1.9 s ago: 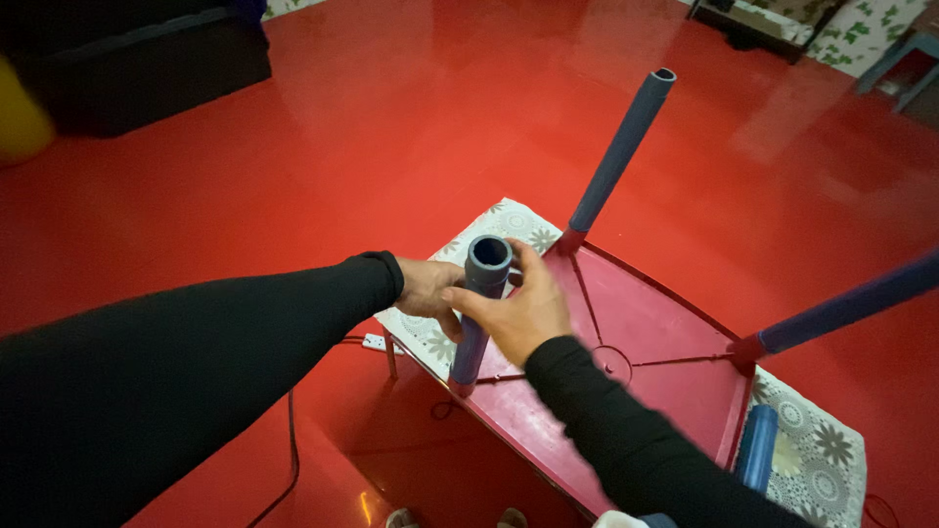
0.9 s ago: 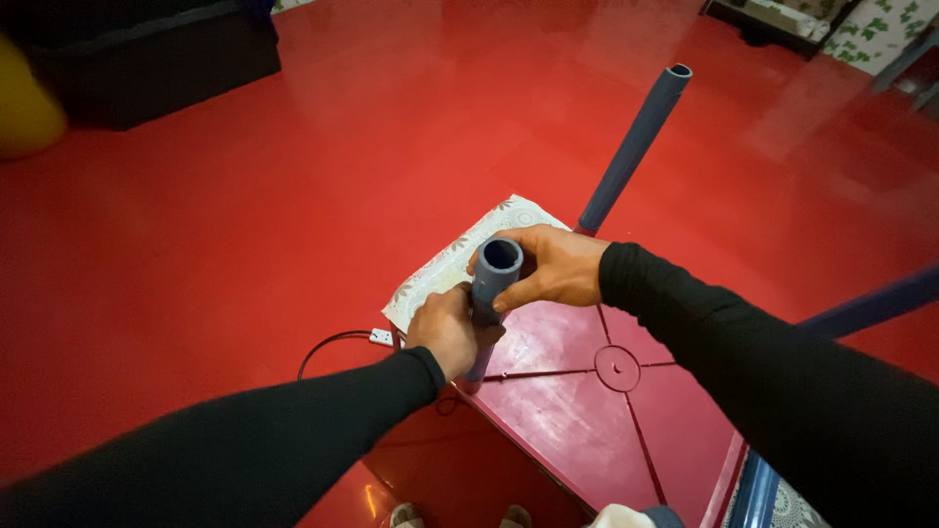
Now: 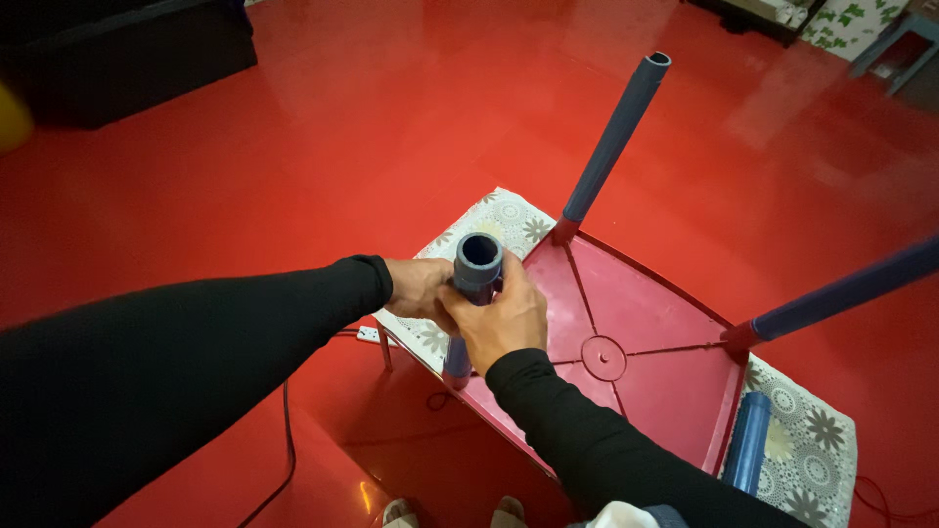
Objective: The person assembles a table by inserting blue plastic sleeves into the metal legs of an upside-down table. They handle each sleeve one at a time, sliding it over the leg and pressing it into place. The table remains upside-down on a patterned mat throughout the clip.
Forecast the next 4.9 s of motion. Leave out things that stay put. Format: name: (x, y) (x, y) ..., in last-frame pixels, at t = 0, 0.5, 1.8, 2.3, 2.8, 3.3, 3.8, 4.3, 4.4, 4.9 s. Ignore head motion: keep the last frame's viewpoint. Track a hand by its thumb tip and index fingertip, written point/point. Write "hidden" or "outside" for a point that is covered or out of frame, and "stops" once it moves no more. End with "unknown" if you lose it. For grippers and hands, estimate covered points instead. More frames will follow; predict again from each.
left hand: (457, 337)/(483, 316) (463, 338)/(477, 311) (456, 338)/(476, 310) (480, 330)/(474, 300) (508, 327)/(470, 302) (456, 317)/(494, 282) (461, 334)/(482, 320) (492, 337)/(478, 305) (500, 334)/(479, 306) (485, 352)/(481, 282)
right hand: (444, 288)/(481, 260) (453, 296)/(475, 277) (442, 289)/(483, 253) (466, 295)/(474, 260) (497, 302)/(470, 254) (436, 295)/(515, 240) (452, 286)/(485, 259) (488, 305)/(466, 260) (500, 305)/(468, 268) (469, 309)/(495, 214)

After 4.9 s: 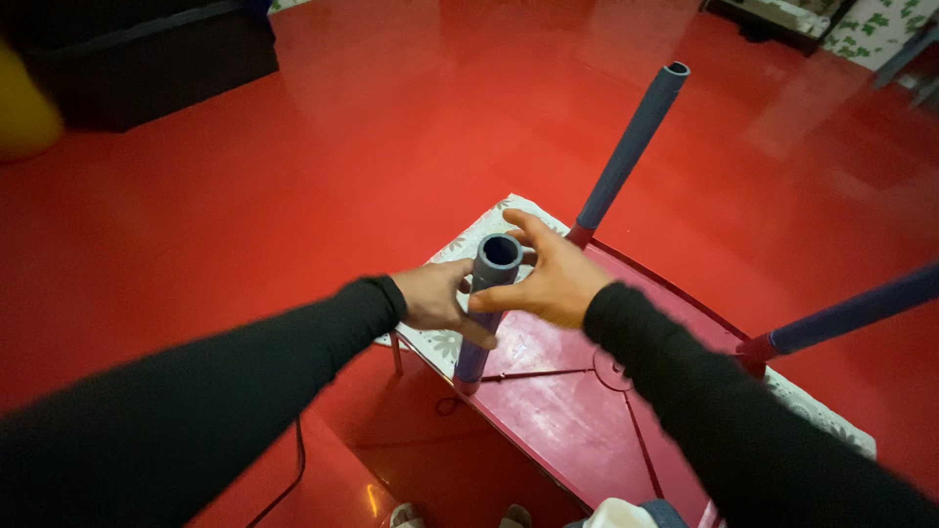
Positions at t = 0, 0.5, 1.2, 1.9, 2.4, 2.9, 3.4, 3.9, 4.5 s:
left hand: (492, 348)/(489, 280) (471, 331)/(491, 309) (497, 328)/(488, 303) (480, 351)/(499, 283) (469, 331)/(475, 313) (485, 329)/(489, 303) (504, 328)/(474, 311) (464, 338)/(489, 301) (478, 329)/(496, 305)
right hand: (477, 304)/(504, 212) (465, 276)/(504, 245) (490, 292)/(476, 252) (465, 291)/(517, 205) (463, 277)/(496, 246) (473, 283)/(486, 256) (495, 300)/(476, 264) (463, 295)/(533, 241) (478, 289)/(498, 277)

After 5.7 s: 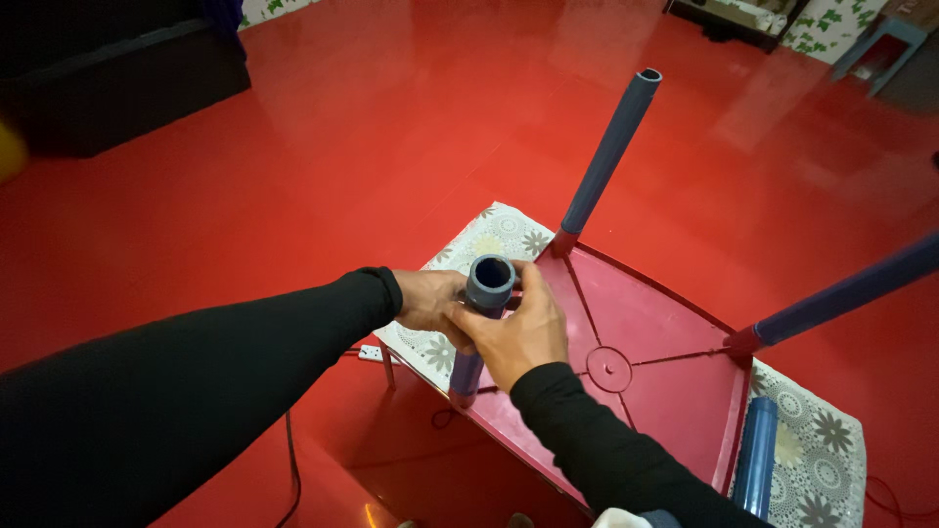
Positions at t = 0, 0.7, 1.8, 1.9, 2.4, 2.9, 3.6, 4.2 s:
blue-grey plastic tube table leg: (477, 331) (487, 336) (484, 331) (484, 331) (494, 329) (489, 328) (482, 311) (482, 311)
left hand: (469, 354)/(486, 333) (499, 357)/(490, 324) (482, 339)/(494, 316) (486, 339)/(498, 319) (523, 330)/(496, 296) (528, 349)/(508, 289) (481, 408)/(448, 339) (569, 429)/(547, 378)
right hand: (451, 309)/(500, 274) (486, 328)/(489, 296) (471, 293)/(510, 257) (473, 292)/(509, 258) (503, 298)/(492, 249) (502, 324)/(499, 226) (498, 403)/(542, 329) (585, 413)/(640, 359)

